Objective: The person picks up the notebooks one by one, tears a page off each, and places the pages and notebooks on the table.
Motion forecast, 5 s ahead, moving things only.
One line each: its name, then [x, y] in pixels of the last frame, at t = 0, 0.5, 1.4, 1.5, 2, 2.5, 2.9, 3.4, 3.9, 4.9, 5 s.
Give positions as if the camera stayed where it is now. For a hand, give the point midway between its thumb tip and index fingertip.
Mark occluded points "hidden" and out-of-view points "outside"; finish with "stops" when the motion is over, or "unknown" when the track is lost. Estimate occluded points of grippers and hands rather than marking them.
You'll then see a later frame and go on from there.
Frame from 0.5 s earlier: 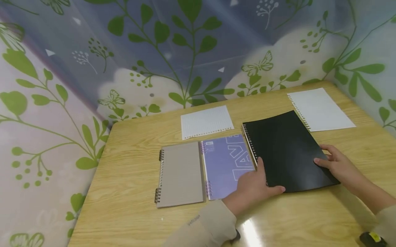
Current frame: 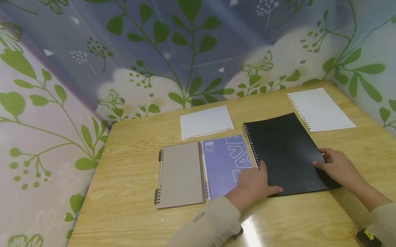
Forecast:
black spiral notebook: [288, 155] [292, 151] [267, 159] [263, 159] [255, 158] [254, 160] [254, 161] [253, 160] [253, 161] hidden hidden
left hand: [269, 172] [265, 158] [231, 126] [229, 127] [205, 148] [201, 156] [201, 158] [209, 146] [243, 148] unknown
right hand: [310, 154] [312, 142] [245, 139] [255, 134] [298, 136] [292, 139] [295, 133] [294, 125] [293, 121] [296, 131] [296, 131]

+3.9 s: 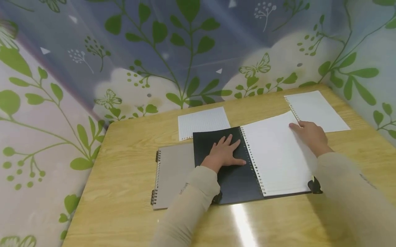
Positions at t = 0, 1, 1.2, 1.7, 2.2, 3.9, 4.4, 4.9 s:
large white lined page: [280, 155] [279, 157] [280, 157] [283, 157] [287, 158] hidden hidden [391, 175]
right hand: [289, 123] [292, 132] [292, 132] unknown

